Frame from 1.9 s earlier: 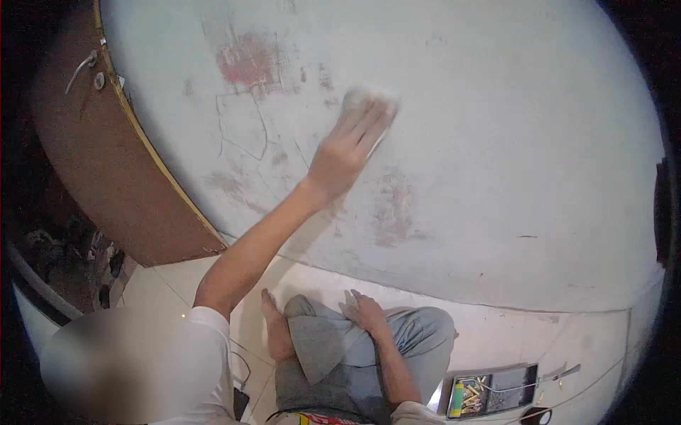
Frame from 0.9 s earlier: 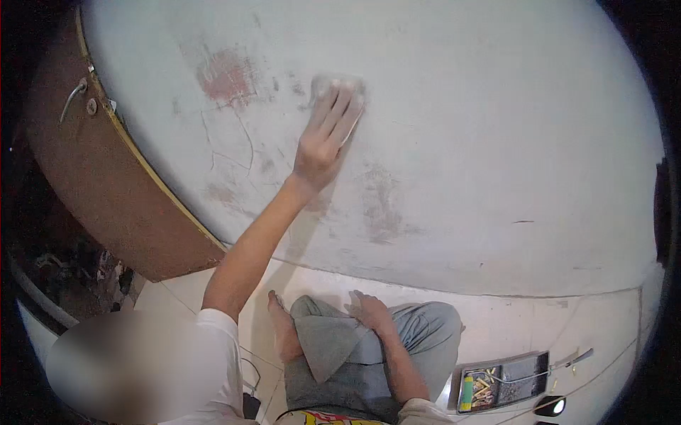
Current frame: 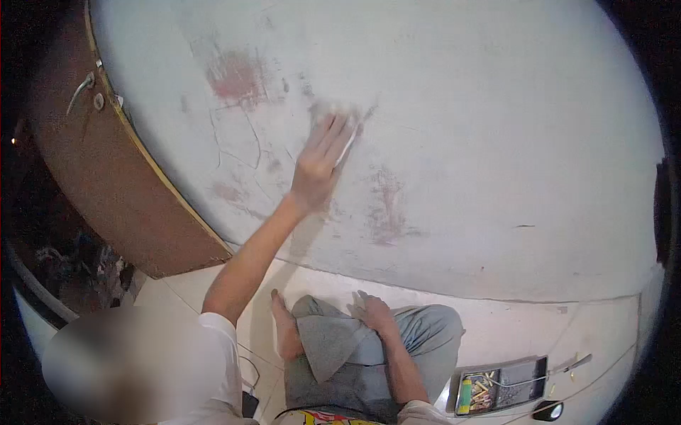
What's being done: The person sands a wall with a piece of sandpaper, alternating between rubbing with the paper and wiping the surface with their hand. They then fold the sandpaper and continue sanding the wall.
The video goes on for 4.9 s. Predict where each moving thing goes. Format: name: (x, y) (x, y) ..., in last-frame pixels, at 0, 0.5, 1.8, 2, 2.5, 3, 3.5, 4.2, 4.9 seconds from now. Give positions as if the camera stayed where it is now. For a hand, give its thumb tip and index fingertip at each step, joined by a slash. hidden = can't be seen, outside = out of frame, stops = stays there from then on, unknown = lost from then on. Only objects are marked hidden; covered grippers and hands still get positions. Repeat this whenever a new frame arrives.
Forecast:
folded maroon sandpaper: (335, 127) (326, 144) (344, 125) (333, 143) (327, 159) (337, 125) (353, 98) (347, 125) (341, 172)
left hand: (343, 146)/(351, 119) (340, 158)/(347, 130) (347, 149)/(361, 117) (339, 159)/(352, 129) (337, 169)/(346, 142) (343, 144)/(354, 111) (354, 132)/(366, 98) (344, 150)/(358, 121) (353, 171)/(359, 149)
right hand: (349, 305)/(359, 290) (351, 303)/(360, 289) (349, 302)/(357, 289) (348, 304)/(354, 291) (354, 301)/(360, 287) (352, 302)/(358, 287) (349, 306)/(355, 291) (361, 288)/(362, 284) (398, 272)/(384, 268)

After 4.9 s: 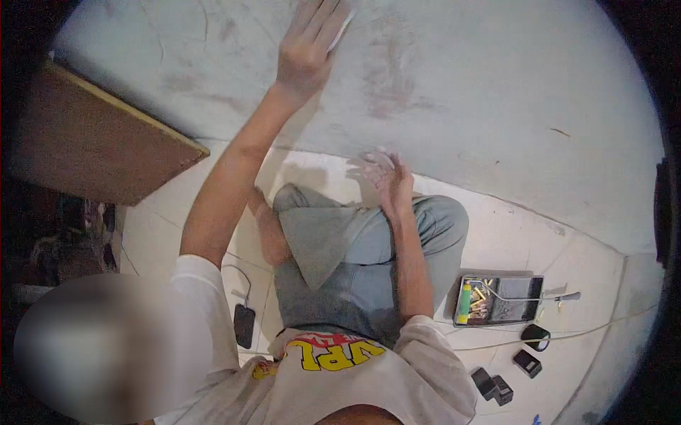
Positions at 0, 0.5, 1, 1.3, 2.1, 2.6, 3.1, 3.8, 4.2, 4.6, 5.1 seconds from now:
folded maroon sandpaper: (327, 17) (352, 102) (385, 164) (537, 4) outside (368, 7) (370, 18) outside outside (361, 2) outside
left hand: (344, 16)/outside (348, 122)/(362, 97) (356, 157)/(363, 163) (361, 166)/(359, 165) (349, 158)/(350, 163) stops
right hand: (400, 153)/(382, 147) (392, 154)/(374, 149) (393, 158)/(391, 156) (498, 17)/outside (390, 14)/outside (378, 21)/outside (400, 15)/outside outside outside (387, 8)/outside outside

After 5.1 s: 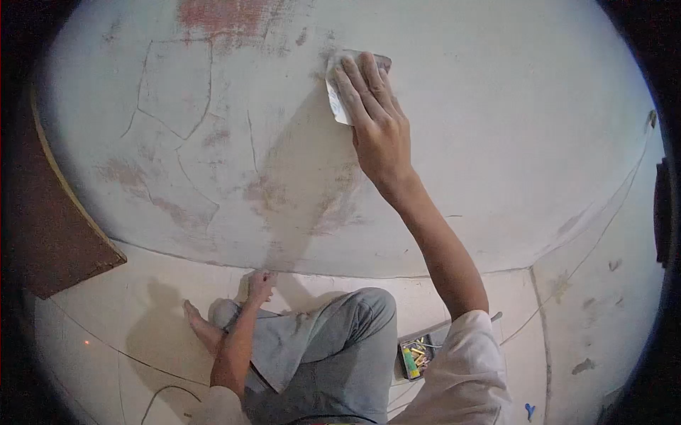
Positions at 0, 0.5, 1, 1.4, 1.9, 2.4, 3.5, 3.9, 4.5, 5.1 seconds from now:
folded maroon sandpaper: (355, 85) (379, 141) (378, 193) (338, 88) (350, 88) (361, 185) (359, 197) (381, 59) (386, 77) (391, 87)
right hand: (360, 103)/(340, 74) (376, 147)/(366, 118) (373, 191)/(363, 172) (338, 108)/(323, 75) (347, 109)/(334, 76) (357, 190)/(350, 164) (348, 195)/(351, 171) (369, 86)/(367, 46) (373, 108)/(370, 67) (372, 120)/(376, 81)

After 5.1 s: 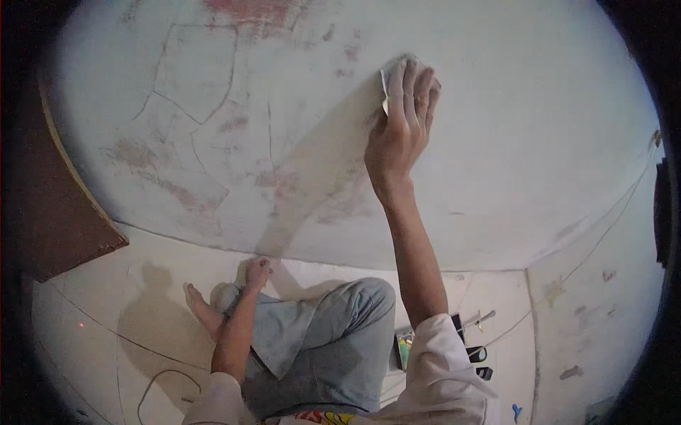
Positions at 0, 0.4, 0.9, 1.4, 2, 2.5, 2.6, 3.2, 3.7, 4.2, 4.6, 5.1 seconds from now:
folded maroon sandpaper: (408, 86) (377, 183) (381, 195) (397, 131) (296, 264) (296, 262) (296, 262) (294, 269) (298, 261) stops
left hand: (268, 262)/(266, 264) (265, 262)/(263, 263) (264, 260)/(265, 262) (266, 258)/(267, 261) (274, 250)/(280, 257) (290, 259)/(284, 253) (289, 260)/(284, 253) (287, 261)/(283, 255) (284, 255)/(278, 253) (286, 256)/(282, 249) stops
right hand: (387, 116)/(394, 80) (365, 184)/(369, 158) (376, 195)/(375, 170) (384, 147)/(382, 115) (305, 255)/(298, 258) (304, 256)/(305, 259) (304, 256)/(306, 258) (304, 264)/(307, 268) (314, 257)/(315, 260) (313, 259)/(317, 260) (310, 261)/(312, 264) (314, 254)/(315, 252)

